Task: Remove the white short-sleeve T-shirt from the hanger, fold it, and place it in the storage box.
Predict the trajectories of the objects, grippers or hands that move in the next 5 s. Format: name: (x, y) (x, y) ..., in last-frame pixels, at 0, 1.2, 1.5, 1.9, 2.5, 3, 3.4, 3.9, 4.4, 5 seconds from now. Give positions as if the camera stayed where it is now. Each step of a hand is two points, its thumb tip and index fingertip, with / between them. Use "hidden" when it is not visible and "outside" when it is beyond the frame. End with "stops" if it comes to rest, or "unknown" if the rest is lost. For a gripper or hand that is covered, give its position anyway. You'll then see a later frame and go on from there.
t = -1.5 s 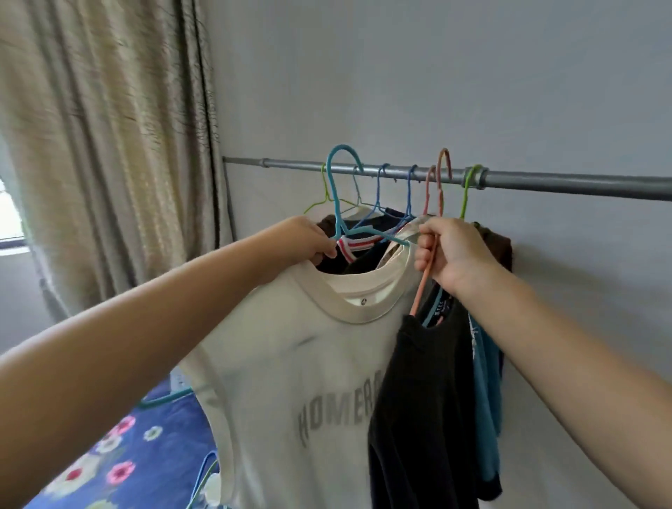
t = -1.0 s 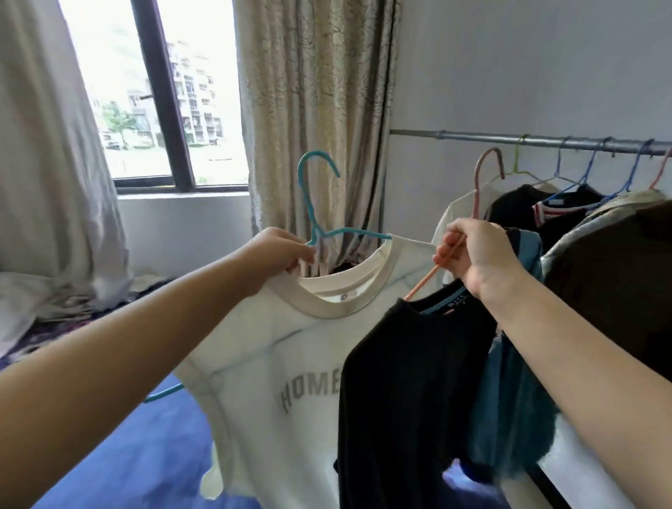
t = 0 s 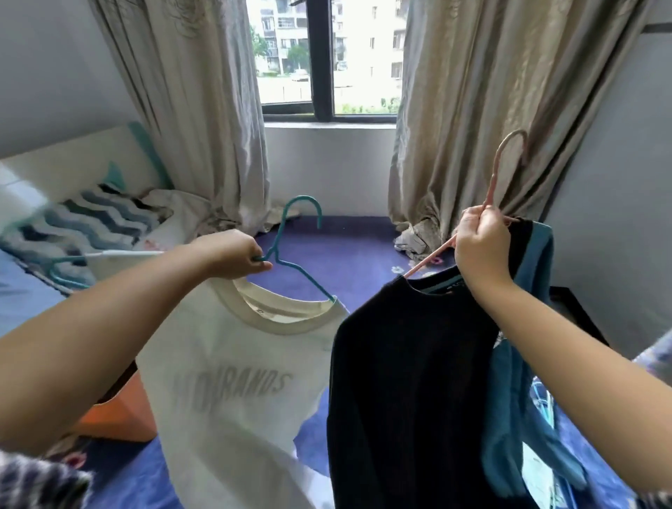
white T-shirt: (236, 388) (295, 309) (288, 312) (323, 318) (346, 323) (365, 322) (360, 317) (334, 332) (354, 368) (345, 373)
teal plastic hanger: (273, 262) (328, 263) (327, 264) (379, 246) (434, 239) (485, 264) (497, 283) (543, 292) (590, 229) (543, 396)
black and blue sweatshirt on pink hanger: (436, 383) (423, 221) (392, 264) (348, 205) stops
left hand: (270, 262)/(245, 272) (322, 239)/(310, 249) (319, 246)/(306, 254) (331, 234)/(319, 238) (357, 212)/(339, 222) (323, 190)/(323, 211) (329, 193)/(337, 203) (337, 214)/(343, 228) (392, 254)/(378, 269) (367, 296)/(376, 282)
right hand: (469, 207)/(459, 214) (458, 163)/(467, 169) (409, 265)/(415, 275) (363, 214)/(394, 239) (411, 195)/(400, 210) (481, 234)/(458, 229) (501, 257)/(477, 249) (561, 275)/(550, 275) (597, 248)/(574, 244) (545, 351)/(571, 332)

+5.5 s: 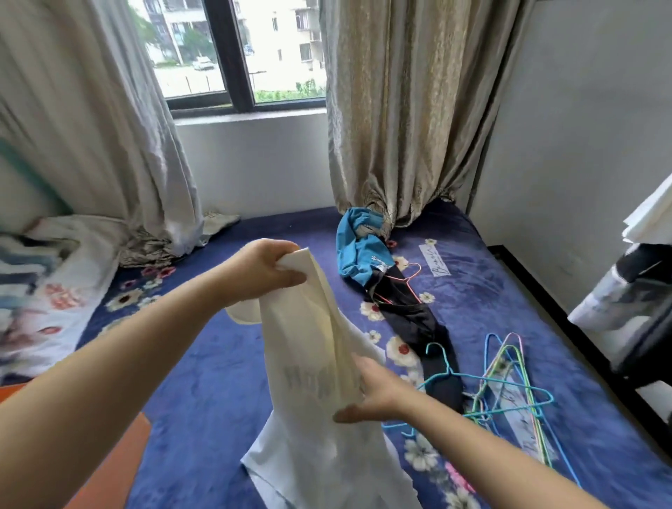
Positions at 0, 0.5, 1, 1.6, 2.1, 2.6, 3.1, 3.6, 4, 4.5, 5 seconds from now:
white T-shirt: (320, 394) (303, 380) outside outside (241, 415) (256, 349) (277, 376) (278, 393) (270, 396) (267, 400) (270, 404)
left hand: (305, 273)/(303, 274) (138, 274)/(135, 277) outside outside (112, 310)/(114, 319) (177, 277)/(178, 284) (224, 365)/(218, 356) (219, 403)/(207, 390) (238, 502)/(236, 476) outside outside
right hand: (337, 409)/(336, 369) (347, 266)/(373, 256) (425, 250)/(396, 257) (321, 256)/(325, 302) (306, 263)/(311, 277) (305, 251)/(308, 260) (319, 338)/(324, 330) (332, 380)/(337, 365) (313, 507)/(317, 472) outside/(375, 500) (389, 503)/(379, 474)

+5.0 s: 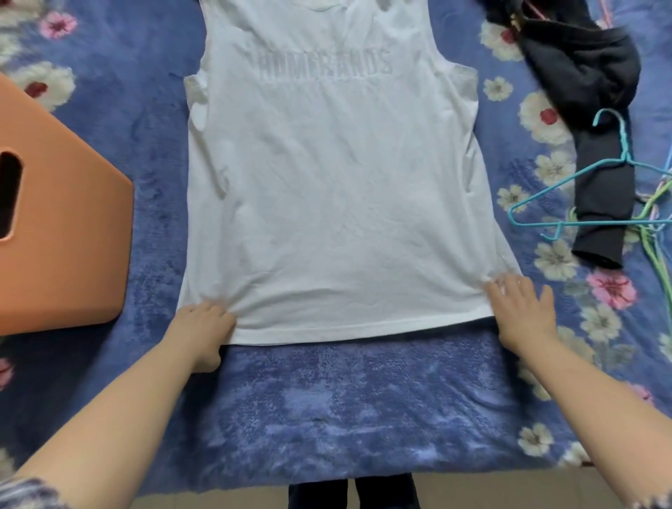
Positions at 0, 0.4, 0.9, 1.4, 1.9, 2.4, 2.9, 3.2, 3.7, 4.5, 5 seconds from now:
white T-shirt: (336, 173) (338, 172) (331, 196) (307, 270) (332, 181) (323, 164) (324, 180) (311, 179) (309, 172) (392, 182) (410, 179)
left hand: (220, 342)/(230, 320) (198, 327)/(204, 329) (167, 346)/(174, 339) (80, 358)/(77, 337) (71, 104)/(80, 101) (158, 65)/(164, 65) (244, 63)/(238, 52) (346, 174)/(334, 152) (351, 168)/(359, 149) (465, 144)/(463, 125) (464, 128)/(466, 133)
right hand: (507, 313)/(491, 280) (512, 289)/(504, 282) (551, 326)/(534, 321) (593, 385)/(580, 362) (592, 103)/(583, 102) (509, 63)/(507, 65) (470, 91)/(490, 86) (436, 147)/(471, 137) (465, 248)/(463, 254) (486, 248)/(477, 252) (482, 240)/(482, 243)

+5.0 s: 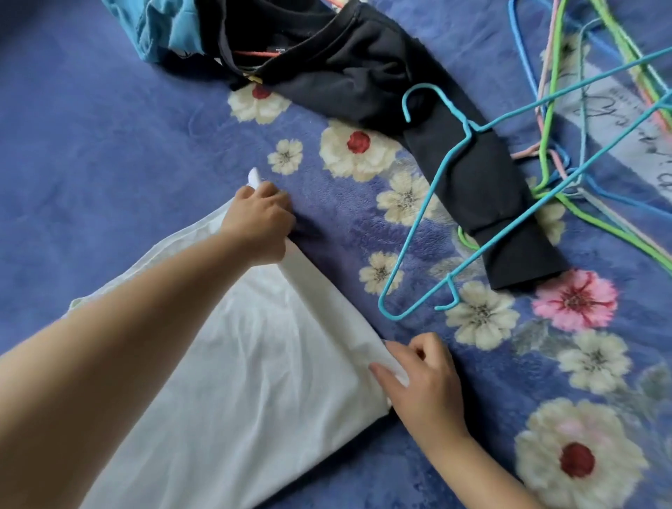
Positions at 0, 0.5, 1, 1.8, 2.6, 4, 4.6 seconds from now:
white T-shirt: (247, 357) (250, 347) (251, 345) (274, 336) (250, 343) (168, 378) (166, 412)
left hand: (278, 230)/(292, 223) (274, 254)/(280, 250) (263, 269)/(270, 266) (314, 212)/(288, 212) (314, 248)/(318, 238) (300, 241)/(280, 221) (222, 241)/(209, 205)
right hand: (376, 360)/(385, 349) (397, 331)/(397, 341) (389, 344)/(390, 356) (415, 363)/(418, 369) (375, 369)/(402, 375) (353, 470)/(365, 424) (331, 461)/(341, 439)

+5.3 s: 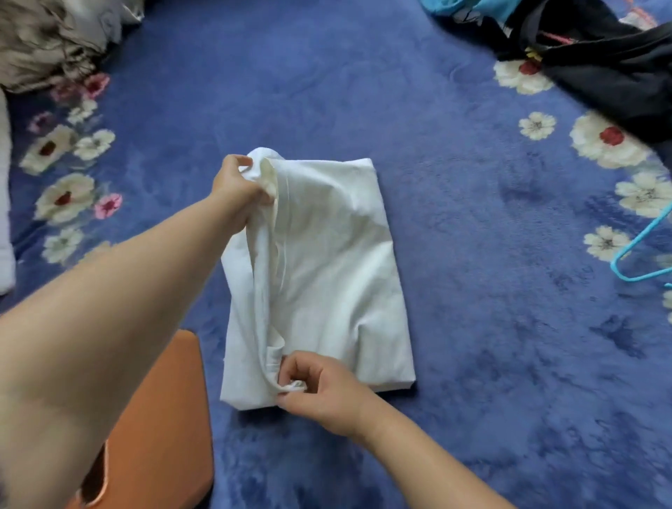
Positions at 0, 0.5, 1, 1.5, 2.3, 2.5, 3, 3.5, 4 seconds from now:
white T-shirt: (315, 278) (299, 283) (304, 289) (303, 294) (308, 293) (304, 291) (301, 289) (304, 298) (306, 303)
left hand: (272, 190)/(252, 158) (217, 231)/(208, 213) (228, 194)/(224, 199) (239, 226)/(211, 217) (275, 235)/(257, 208) (270, 249)/(236, 222) (247, 329)/(221, 332) (261, 344)/(229, 342) (263, 315)/(251, 308)
right hand: (273, 399)/(280, 396) (243, 396)/(227, 385) (321, 270)/(328, 256) (310, 213)/(313, 183) (317, 214)/(321, 180) (321, 247)/(330, 209) (372, 378)/(361, 328) (414, 384)/(383, 357) (377, 290)/(382, 277)

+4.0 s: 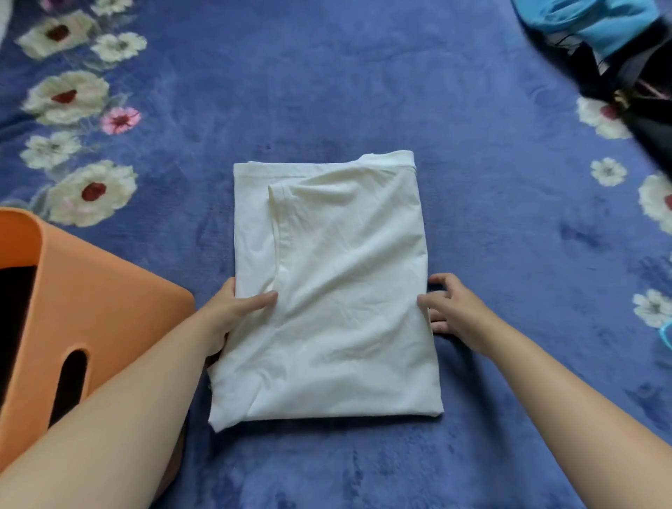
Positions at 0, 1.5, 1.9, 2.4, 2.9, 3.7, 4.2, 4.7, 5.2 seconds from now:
white T-shirt: (331, 292) (335, 210) (353, 222) (382, 241) hidden outside outside outside outside
left hand: (286, 293)/(263, 281) (239, 197)/(241, 228) (286, 205)/(284, 210) (197, 283)/(232, 214) unknown
right hand: (413, 298)/(417, 284) (410, 168)/(417, 193) (405, 215)/(397, 221) (525, 152)/(523, 179) unknown

